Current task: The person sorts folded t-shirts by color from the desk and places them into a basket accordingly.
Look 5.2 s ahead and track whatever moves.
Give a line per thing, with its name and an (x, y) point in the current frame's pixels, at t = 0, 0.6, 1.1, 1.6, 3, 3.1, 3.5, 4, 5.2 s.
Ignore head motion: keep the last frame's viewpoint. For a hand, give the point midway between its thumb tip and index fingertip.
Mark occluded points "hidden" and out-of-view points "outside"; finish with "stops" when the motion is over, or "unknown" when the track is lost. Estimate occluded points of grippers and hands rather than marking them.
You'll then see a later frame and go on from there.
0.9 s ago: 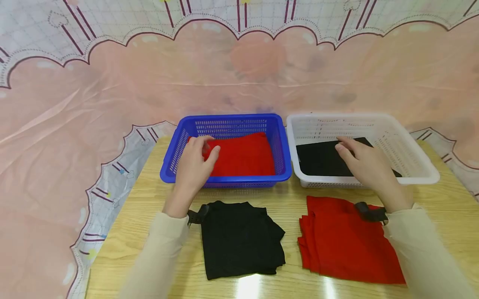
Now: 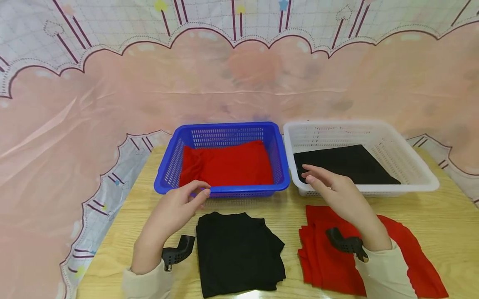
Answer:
folded black t-shirt: (238, 253) (238, 253) (238, 253) (238, 253) (246, 256) (246, 256) (247, 257) (248, 248) (249, 236)
left hand: (207, 192) (221, 205) (211, 211) (212, 212) (225, 217) (226, 218) (223, 223) (222, 218) (224, 205)
right hand: (300, 172) (285, 184) (277, 197) (269, 209) (264, 239) (264, 239) (263, 236) (262, 226) (257, 211)

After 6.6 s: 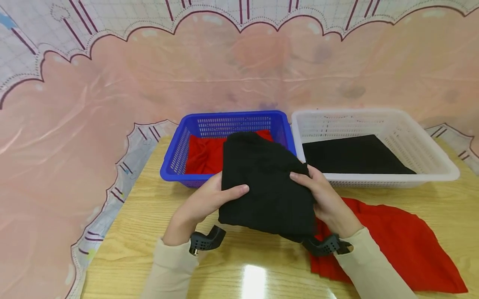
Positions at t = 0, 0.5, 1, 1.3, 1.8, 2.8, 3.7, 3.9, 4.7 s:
folded black t-shirt: (266, 187) (268, 176) (289, 151) (295, 143) (298, 126) (332, 133) (344, 143) (347, 146) (346, 140)
left hand: (243, 180) (248, 162) (259, 137) (264, 131) (260, 118) (289, 124) (314, 145) (314, 152) (314, 147)
right hand: (284, 173) (287, 167) (322, 149) (328, 139) (323, 142) (353, 129) (371, 132) (374, 129) (362, 142)

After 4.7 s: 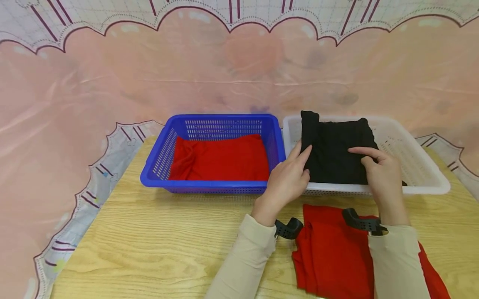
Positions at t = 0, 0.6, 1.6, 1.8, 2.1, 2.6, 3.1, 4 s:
folded black t-shirt: (337, 151) (341, 154) (335, 159) (335, 159) (335, 161) (336, 163) (333, 165) (333, 165)
left hand: (305, 156) (313, 165) (309, 170) (309, 170) (310, 176) (313, 174) (313, 180) (294, 207)
right hand: (353, 152) (357, 152) (350, 160) (349, 159) (349, 157) (360, 147) (361, 147) (368, 181)

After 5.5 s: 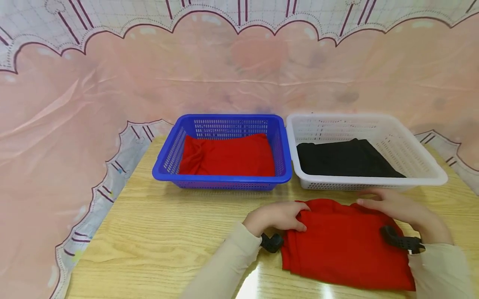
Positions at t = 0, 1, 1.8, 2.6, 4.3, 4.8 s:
folded red t-shirt: (346, 244) (295, 231) (295, 233) (297, 227) (308, 172) (292, 157)
left hand: (304, 220) (252, 210) (247, 218) (260, 217) (244, 162) (236, 164)
right hand: (353, 197) (331, 212) (314, 212) (312, 201) unknown

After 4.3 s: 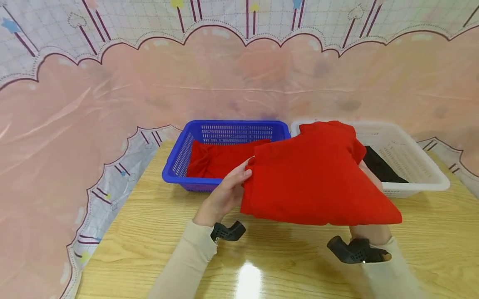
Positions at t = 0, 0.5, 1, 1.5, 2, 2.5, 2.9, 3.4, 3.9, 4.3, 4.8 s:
folded red t-shirt: (313, 177) (297, 162) (275, 155) (253, 148) (245, 136) (240, 141) (239, 144) (240, 148) (236, 152) stops
left hand: (252, 166) (243, 168) (218, 146) (204, 128) (197, 121) (195, 135) (196, 136) (210, 141) (208, 144) stops

